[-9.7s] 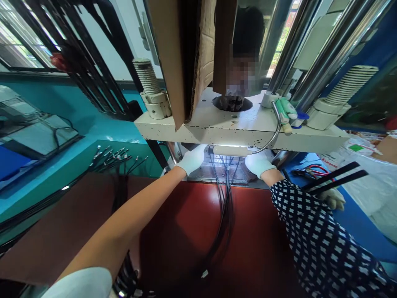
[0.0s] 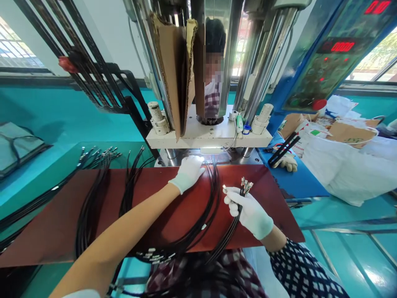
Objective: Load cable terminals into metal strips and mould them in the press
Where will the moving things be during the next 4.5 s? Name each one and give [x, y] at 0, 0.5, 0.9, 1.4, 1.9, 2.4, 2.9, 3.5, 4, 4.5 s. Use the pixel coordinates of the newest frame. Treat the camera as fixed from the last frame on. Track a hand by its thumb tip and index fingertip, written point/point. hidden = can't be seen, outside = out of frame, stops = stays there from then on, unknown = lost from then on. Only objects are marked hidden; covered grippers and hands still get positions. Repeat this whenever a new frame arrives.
bundle of black cables with metal terminals: [164, 286] [151, 294] [163, 285] [162, 273] [160, 273] [161, 274] [162, 268] [162, 255] [160, 265] [159, 270]
long metal strip: hidden [179, 180] [204, 196] [201, 190] [202, 187] [197, 184] [198, 185] [197, 185] [195, 184] [198, 180]
left hand: [203, 166]/[202, 162] [173, 187]/[170, 189] [207, 182]/[207, 200] [204, 182]/[203, 196] [203, 182]/[199, 195] [198, 179]/[196, 193] [198, 180]/[197, 194] [198, 181]/[197, 195] [196, 178]/[198, 193] [199, 182]/[194, 194]
right hand: [228, 191]/[225, 190] [220, 195]/[219, 195] [202, 209]/[204, 222] [197, 214]/[201, 228] [194, 212]/[198, 226] [208, 200]/[210, 201] [210, 193]/[206, 205] [208, 212]/[215, 220] [194, 202]/[201, 211] [193, 204]/[198, 211]

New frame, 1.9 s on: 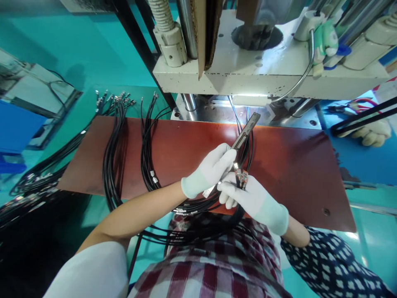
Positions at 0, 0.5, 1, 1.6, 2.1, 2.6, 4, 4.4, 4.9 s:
bundle of black cables with metal terminals: [183, 237] [184, 237] [185, 235] [184, 228] [182, 230] [182, 232] [182, 229] [188, 234] [186, 228]
long metal strip: [233, 153] [228, 149] [228, 150] [228, 151] [226, 149] [229, 143] [228, 147] [223, 144] [230, 154]
left hand: [236, 147]/[228, 163] [231, 143]/[225, 159] [231, 144]/[226, 161] [231, 145]/[226, 162] [228, 141]/[227, 160] [231, 146]/[222, 160] [231, 146]/[222, 160] [226, 139]/[221, 157] [233, 148]/[228, 166]
right hand: [221, 182]/[225, 196] [241, 171]/[242, 172] [247, 164]/[236, 175] [244, 191]/[251, 200] [222, 171]/[229, 181] [219, 172]/[225, 180] [229, 179]/[232, 176] [247, 185]/[248, 186] [235, 169]/[244, 185]

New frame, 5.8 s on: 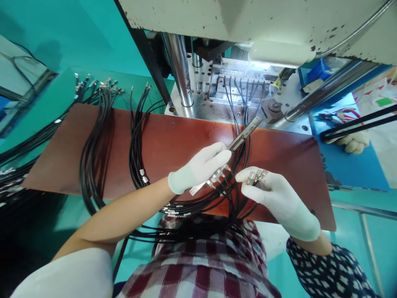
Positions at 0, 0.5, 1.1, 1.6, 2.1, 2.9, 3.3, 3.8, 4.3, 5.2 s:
bundle of black cables with metal terminals: [180, 234] [182, 235] [184, 237] [182, 236] [187, 235] [184, 233] [185, 234] [186, 233] [185, 233] [187, 258]
long metal strip: [228, 153] [235, 154] [233, 160] [237, 161] [231, 162] [236, 161] [231, 163] [233, 166] [233, 167] [233, 161]
left hand: [234, 151]/[223, 165] [237, 160]/[225, 167] [236, 155]/[230, 170] [238, 166]/[225, 173] [237, 158]/[226, 171] [238, 167]/[224, 172] [238, 160]/[229, 172] [238, 166]/[225, 174] [241, 166]/[229, 177] [234, 159]/[231, 174]

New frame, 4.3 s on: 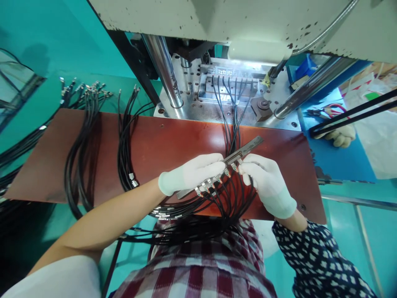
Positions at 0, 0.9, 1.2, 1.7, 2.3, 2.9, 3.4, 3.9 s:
bundle of black cables with metal terminals: [174, 235] [174, 261] [183, 265] [179, 242] [175, 236] [175, 236] [174, 238] [172, 235]
long metal strip: [221, 166] [218, 161] [209, 167] [215, 163] [214, 163] [215, 164] [209, 166] [209, 167]
left hand: [228, 165]/[218, 176] [216, 159]/[218, 174] [220, 164]/[214, 171] [223, 159]/[213, 170] [224, 163]/[209, 170] [224, 164]/[210, 171] [222, 163]/[209, 171] [219, 162]/[205, 171]
right hand: [242, 166]/[245, 176] [260, 194]/[254, 195] [345, 173]/[329, 161] [246, 155]/[245, 165] [239, 157]/[247, 169] [239, 154]/[246, 167] [222, 179]/[222, 175] [219, 174]/[224, 185]

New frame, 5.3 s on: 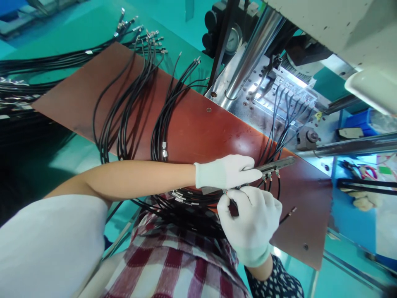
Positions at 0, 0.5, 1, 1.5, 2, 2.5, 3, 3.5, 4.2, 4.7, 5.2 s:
bundle of black cables with metal terminals: [186, 223] [188, 221] [197, 226] [196, 232] [195, 223] [196, 221] [197, 220] [197, 219] [200, 222] [200, 239] [202, 231]
long metal strip: [249, 175] [249, 176] [247, 175] [251, 172] [251, 175] [252, 176] [252, 177] [250, 180] [249, 182] [252, 185] [274, 195]
left hand: [263, 174]/[242, 174] [263, 174]/[245, 177] [266, 174]/[247, 179] [267, 170]/[248, 176] [270, 169]/[248, 179] [265, 174]/[246, 179] [266, 174]/[246, 179] [268, 174]/[246, 181] [268, 177]/[247, 183] [271, 182]/[247, 184] [303, 128]/[287, 139]
right hand: [231, 192]/[229, 195] [244, 189]/[242, 191] [321, 218]/[314, 207] [291, 216]/[294, 206] [264, 184]/[266, 202] [261, 184]/[261, 193] [265, 186]/[261, 195] [277, 187]/[279, 185] [287, 186]/[287, 182] [300, 182]/[297, 173] [311, 216]/[302, 211]

